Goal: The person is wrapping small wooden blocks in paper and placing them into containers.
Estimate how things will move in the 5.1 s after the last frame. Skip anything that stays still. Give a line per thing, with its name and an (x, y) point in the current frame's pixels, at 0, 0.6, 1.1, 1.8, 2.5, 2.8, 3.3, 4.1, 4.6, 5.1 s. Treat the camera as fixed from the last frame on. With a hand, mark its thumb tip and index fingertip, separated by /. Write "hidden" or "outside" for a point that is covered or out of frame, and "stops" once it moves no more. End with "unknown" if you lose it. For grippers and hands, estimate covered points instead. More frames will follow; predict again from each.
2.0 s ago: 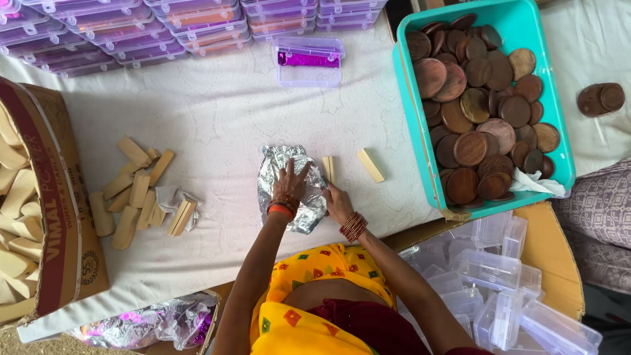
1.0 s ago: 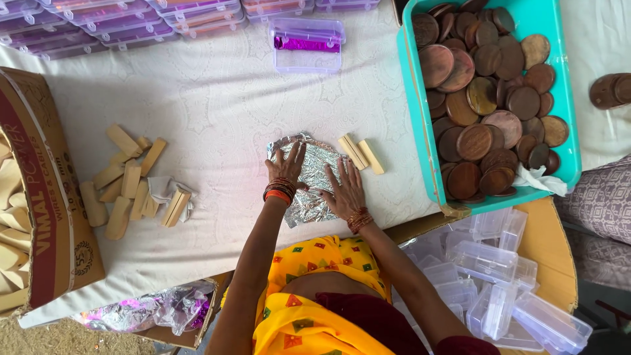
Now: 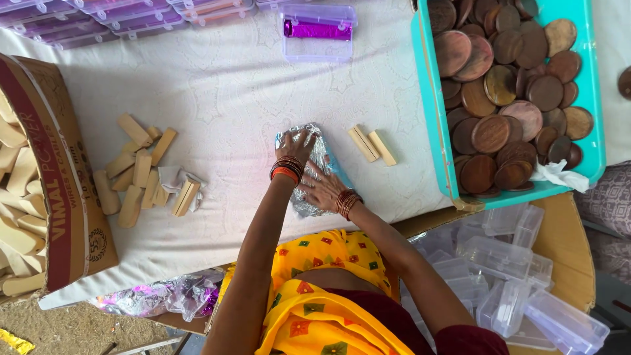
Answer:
silver and blue foil wrapping sheet: (314, 170) (315, 171) (319, 172) (326, 172) (320, 177) (318, 177) (313, 176) (319, 177) (327, 175) (319, 174)
pair of pale wooden blocks: (364, 143) (364, 143) (364, 143) (359, 135) (314, 143) (325, 150) (314, 147) (315, 158) (312, 152) (310, 150)
pale wooden block: (383, 147) (383, 147) (383, 147) (383, 147) (383, 147) (383, 147) (383, 147) (383, 147) (381, 149) (346, 132)
left hand: (299, 160)/(315, 135) (298, 165)/(316, 134) (297, 158)/(315, 131) (300, 155)/(314, 131) (302, 171)/(312, 145) (302, 179)/(291, 142) (276, 155)/(265, 134) (301, 163)/(297, 153) (302, 158)/(295, 148) (307, 165)/(289, 143)
right hand: (303, 198)/(295, 183) (303, 204)/(299, 184) (335, 191)/(352, 164) (358, 148)/(365, 128) (321, 138)/(314, 130) (329, 145)/(327, 137) (320, 145)/(318, 140) (331, 139)/(326, 132) (381, 157)/(391, 140) (351, 133)/(351, 123)

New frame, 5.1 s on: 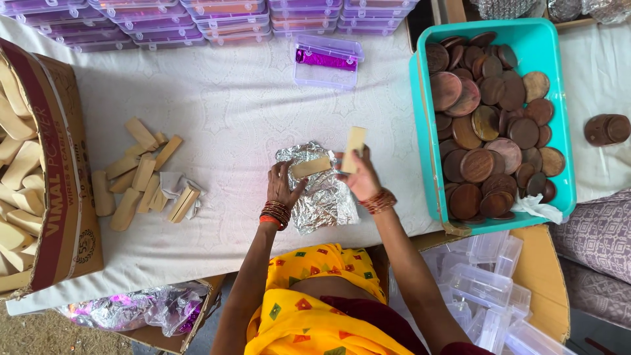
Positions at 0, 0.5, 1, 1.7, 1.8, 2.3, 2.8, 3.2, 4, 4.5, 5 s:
pair of pale wooden blocks: (312, 167) (307, 174) (306, 175) (308, 175) (308, 175) (308, 178) (311, 180) stops
pale wooden block: (353, 150) (307, 160) (303, 169) (305, 168) (304, 169) (305, 172) (310, 173) (310, 176) (313, 175) (312, 174) hidden
left hand: (307, 181)/(291, 159) (300, 188)/(289, 158) (302, 188)/(296, 164) (298, 188)/(293, 168) (299, 187)/(293, 168) (281, 169)/(277, 152) (290, 166)/(285, 154) (285, 164)/(285, 150) (302, 169)/(296, 161) (303, 173)/(304, 166) (303, 179)/(305, 173)
right hand: (353, 153)/(352, 145) (316, 168)/(314, 149) (317, 177)/(308, 161) (322, 176)/(313, 160) (322, 177)/(314, 161) (321, 178)/(315, 163) (325, 181)/(317, 166) (328, 182)/(319, 167) (325, 183)/(320, 168) (320, 182)/(312, 146) (322, 175)/(310, 168)

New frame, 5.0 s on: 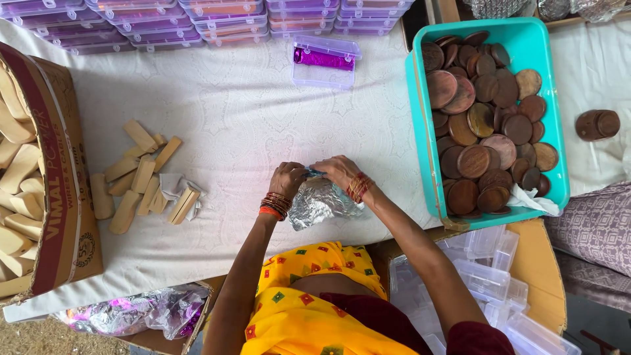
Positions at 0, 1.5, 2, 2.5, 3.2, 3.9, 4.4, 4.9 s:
left hand: (304, 177)/(306, 171) (305, 172)/(309, 169) (310, 174)/(313, 169) (308, 180)/(313, 169) (309, 180)/(313, 170) (293, 180)/(309, 166) (308, 176)/(308, 154) (307, 182)/(309, 172)
right hand: (322, 173)/(311, 166) (331, 219)/(321, 200) (324, 179)/(318, 171) (324, 180)/(321, 173) (323, 179)/(319, 174) (322, 178)/(319, 176) (321, 179)/(320, 177) (321, 184)/(328, 158)

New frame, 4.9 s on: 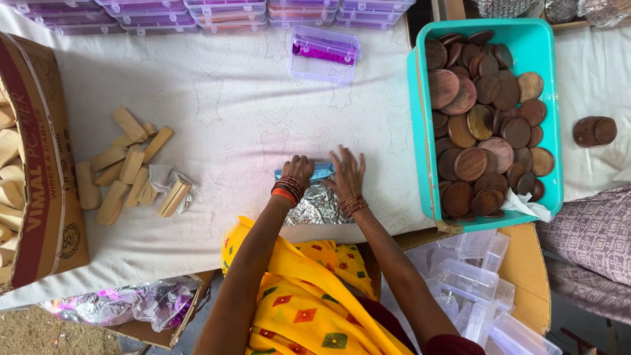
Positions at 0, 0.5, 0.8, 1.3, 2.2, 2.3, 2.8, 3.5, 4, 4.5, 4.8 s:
silver and blue foil wrapping sheet: (317, 189) (322, 189) (318, 189) (314, 193) (321, 196) (321, 197) (323, 202) (331, 200) (328, 202) (327, 202) (322, 202)
left hand: (306, 176)/(308, 166) (307, 172)/(310, 168) (307, 177)/(309, 164) (311, 191)/(312, 166) (316, 205)/(314, 186) (316, 201)/(316, 187) (317, 204)/(318, 185) (319, 210)/(315, 198) (320, 211)/(316, 197) (320, 213)/(315, 198) (300, 202)/(288, 180)
right hand: (319, 179)/(328, 153) (340, 178)/(345, 147) (324, 178)/(316, 161) (322, 180)/(320, 174) (327, 192)/(322, 178) (327, 196)/(322, 184) (327, 205)/(326, 195) (322, 219)/(326, 204) (328, 217)/(323, 208) (327, 207)/(323, 197) (331, 205)/(327, 192)

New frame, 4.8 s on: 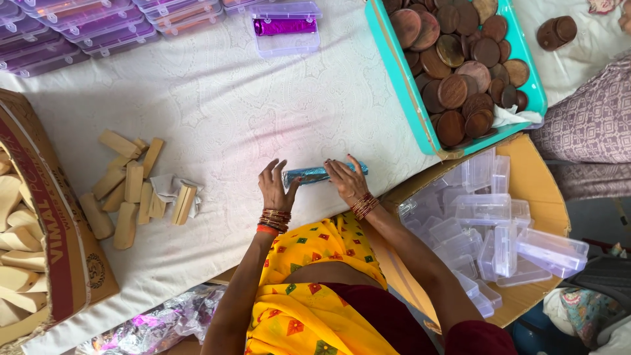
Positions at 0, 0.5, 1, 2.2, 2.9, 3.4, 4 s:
silver and blue foil wrapping sheet: (323, 174) (311, 157) (295, 69) (287, 41) (279, 48) (279, 41) (285, 39)
left hand: (302, 180)/(285, 162) (281, 187)/(288, 189) (252, 123)/(277, 127) (262, 51)/(251, 44) (262, 69)/(263, 65) (266, 77)/(264, 57) (277, 76)/(257, 53)
right hand: (333, 174)/(325, 162) (320, 160)/(312, 145) (302, 79)/(295, 58) (295, 49)/(287, 34) (290, 65)/(284, 51) (300, 69)/(298, 43) (308, 63)/(313, 58)

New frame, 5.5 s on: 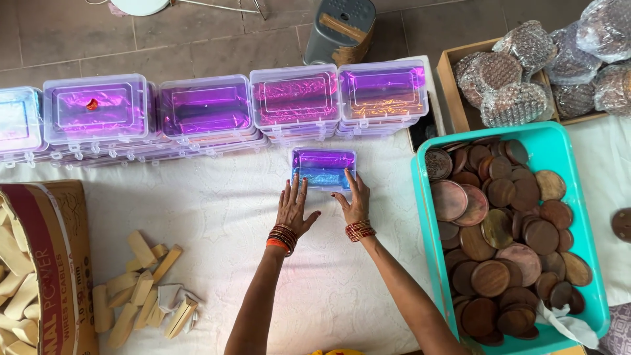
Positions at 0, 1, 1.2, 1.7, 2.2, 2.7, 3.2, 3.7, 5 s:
silver and blue foil wrapping sheet: (323, 177) (322, 173) (325, 174) (323, 174) (321, 171) (321, 170) (319, 191) (233, 151) (198, 103)
clear plastic box with purple roll: (323, 169) (324, 164) (327, 165) (325, 164) (323, 161) (325, 159) (322, 179) (239, 133) (204, 86)
left hand: (320, 214)/(305, 178) (306, 307)/(298, 274) (308, 309)/(300, 276) (308, 306)/(300, 273) (306, 306)/(298, 274) (308, 305)/(300, 272) (297, 312)/(283, 285) (249, 290)/(228, 279) (251, 293)/(232, 282)
right hand: (331, 194)/(348, 169) (338, 188)/(344, 185) (338, 186)/(347, 186) (332, 191)/(345, 185) (337, 184)/(341, 185) (334, 185)/(341, 181) (337, 195)/(340, 193) (269, 158)/(275, 152) (226, 111)/(228, 106)

